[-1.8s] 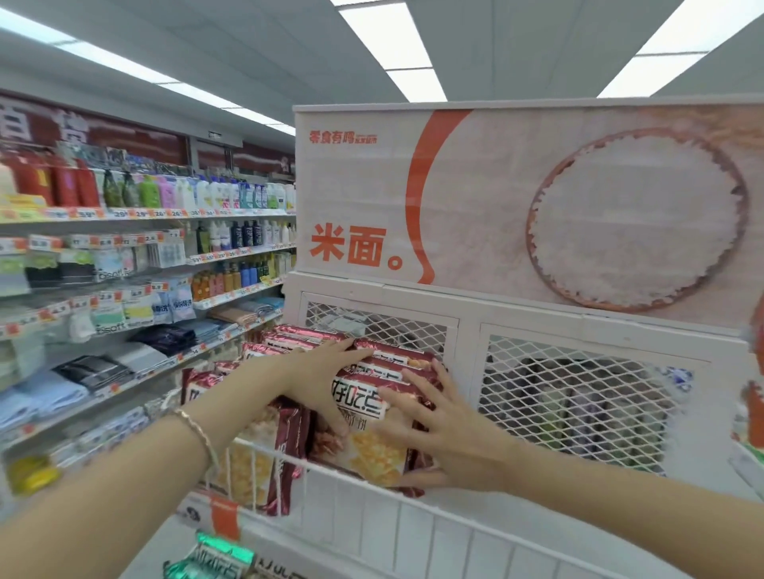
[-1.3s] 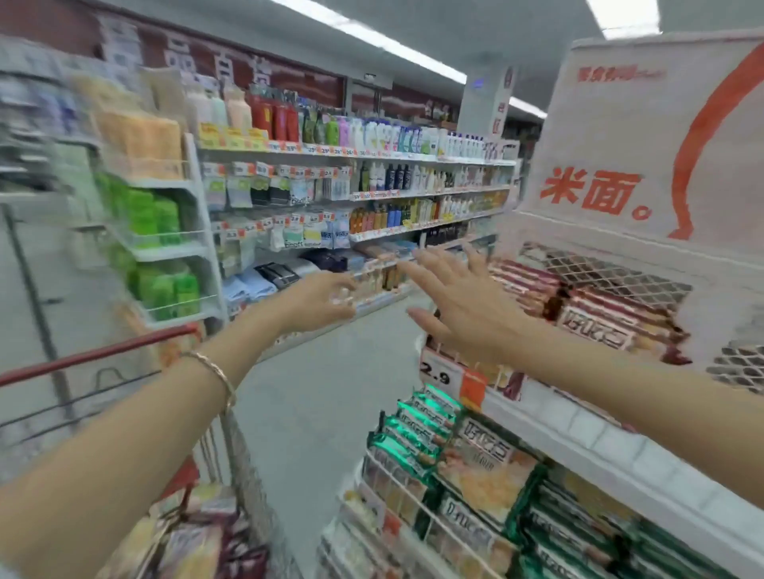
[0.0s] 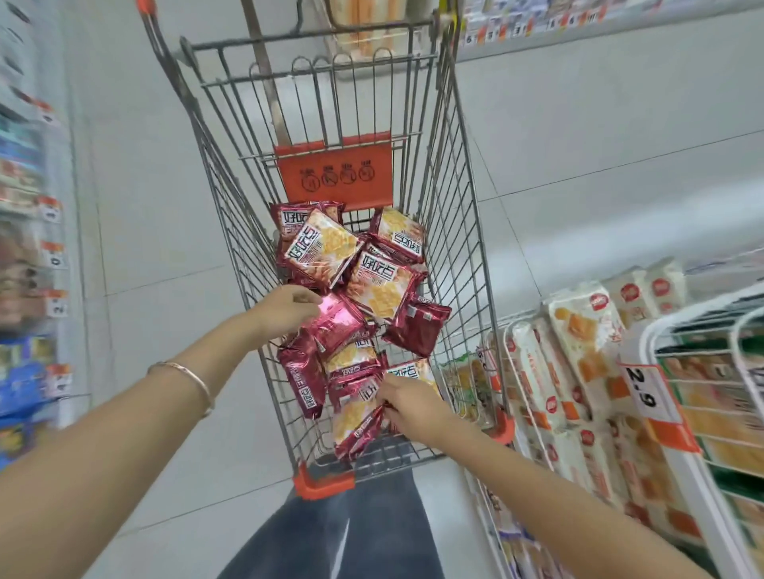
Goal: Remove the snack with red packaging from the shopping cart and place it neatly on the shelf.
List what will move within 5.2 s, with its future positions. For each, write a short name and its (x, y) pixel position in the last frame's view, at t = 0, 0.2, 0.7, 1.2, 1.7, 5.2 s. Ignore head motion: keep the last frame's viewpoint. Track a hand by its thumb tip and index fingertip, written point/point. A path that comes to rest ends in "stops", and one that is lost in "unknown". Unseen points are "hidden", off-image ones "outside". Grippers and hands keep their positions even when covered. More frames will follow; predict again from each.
red biscuit packet: (359, 418) (382, 343) (334, 321) (323, 325) (318, 269) hidden
red biscuit packet: (413, 377) (413, 377) (408, 384) (406, 375) (393, 303) hidden
left hand: (318, 312)/(321, 306) (341, 288)/(332, 290) (349, 313)/(316, 297) (318, 293)/(316, 304) (320, 259)/(327, 291) unknown
right hand: (390, 407)/(384, 404) (421, 376)/(416, 368) (391, 399)/(426, 373) (397, 391)/(410, 359) (396, 282)/(410, 249) unknown

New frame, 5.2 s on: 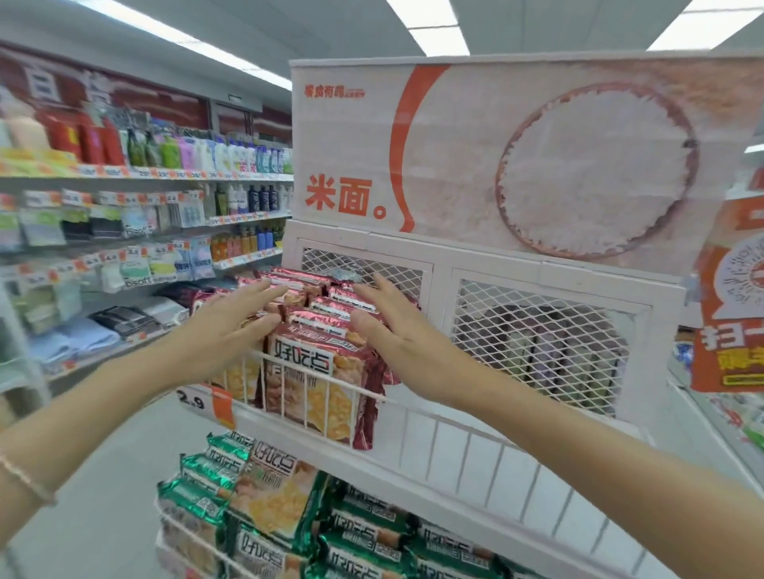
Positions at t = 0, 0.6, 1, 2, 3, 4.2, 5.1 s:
red biscuit packet: outside outside outside outside outside outside (490, 341)
left hand: (291, 312)/(287, 284) outside outside outside outside outside (464, 341)/(457, 310)
right hand: (350, 317)/(349, 280) outside/(17, 531) outside outside outside outside (503, 371)/(498, 369)

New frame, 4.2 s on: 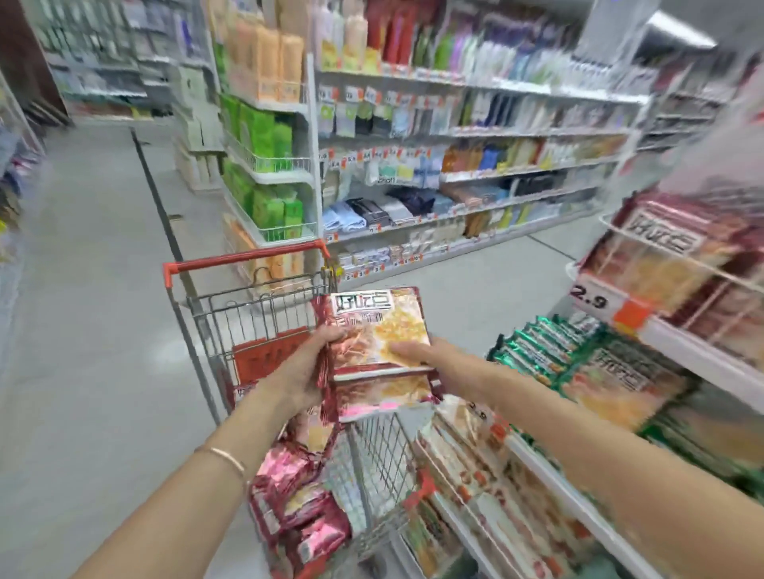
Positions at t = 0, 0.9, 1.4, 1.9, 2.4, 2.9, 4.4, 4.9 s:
red biscuit packet: (376, 331) outside outside outside outside outside hidden hidden
red biscuit packet: hidden hidden hidden hidden hidden hidden (297, 475) (308, 449)
left hand: (360, 342)/(369, 346) outside outside outside outside (497, 241)/(486, 228) (289, 466)/(282, 462) (299, 419)/(287, 442)
right hand: (386, 337)/(393, 344) outside outside outside outside (605, 241)/(594, 216) (347, 414)/(345, 418) (319, 410)/(321, 434)

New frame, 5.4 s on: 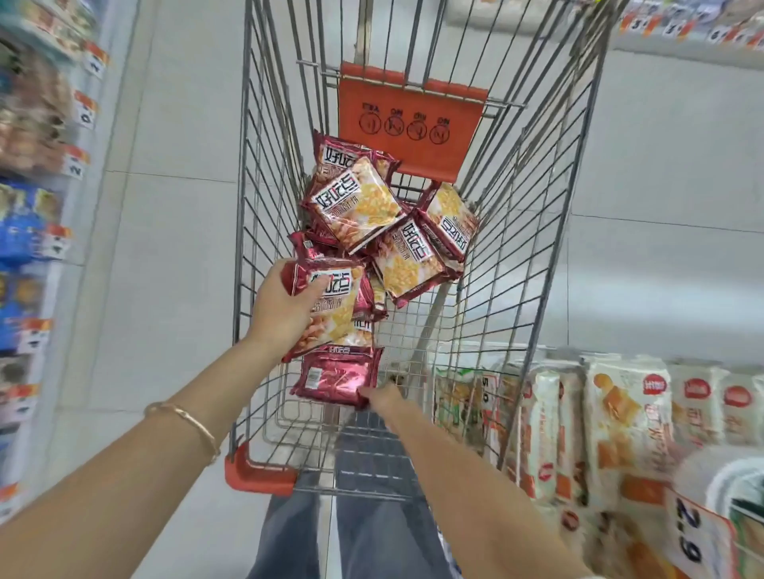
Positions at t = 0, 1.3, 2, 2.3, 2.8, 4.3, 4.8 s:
red biscuit packet: (326, 306) (309, 314) (338, 267) (337, 259) (257, 338) hidden hidden
red biscuit packet: (337, 376) (399, 335) (420, 191) (531, 191) hidden hidden hidden
left hand: (323, 276)/(311, 266) (321, 207)/(343, 235) (232, 146)/(345, 209) (299, 115)/(360, 178) unknown
right hand: (357, 394)/(367, 401) (471, 228)/(465, 265) (419, 315)/(413, 286) (402, 316)/(410, 312) unknown

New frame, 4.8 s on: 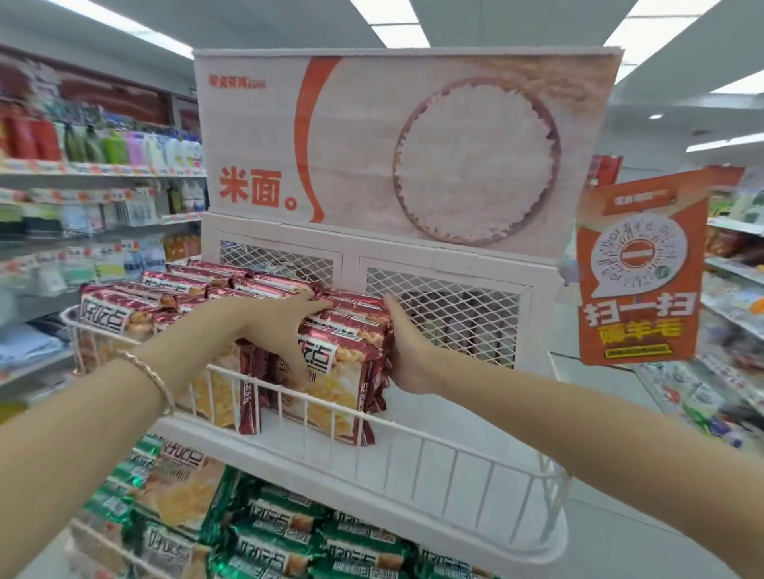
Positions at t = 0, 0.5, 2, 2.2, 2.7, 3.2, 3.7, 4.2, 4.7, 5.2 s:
left hand: (308, 387)/(337, 302) (304, 386)/(330, 304) outside outside outside outside outside outside outside outside
right hand: (388, 297)/(352, 334) (344, 417)/(338, 316) outside outside outside outside outside outside outside outside

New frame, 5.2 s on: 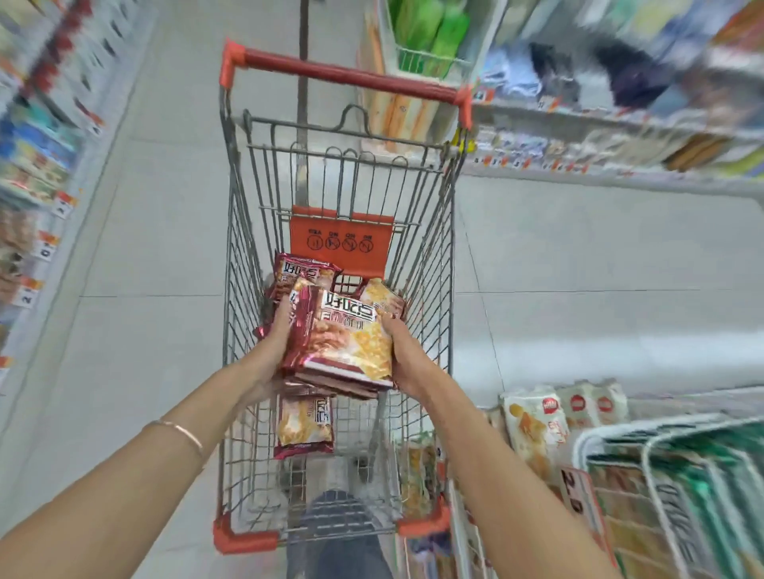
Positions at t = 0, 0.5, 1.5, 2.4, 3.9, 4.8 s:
red biscuit packet: (304, 346) (460, 391) hidden hidden hidden hidden
red biscuit packet: (344, 337) (514, 352) hidden hidden hidden hidden
left hand: (300, 305)/(325, 354) (539, 421)/(473, 392) unknown
right hand: (372, 317)/(375, 327) (616, 344)/(551, 332) unknown

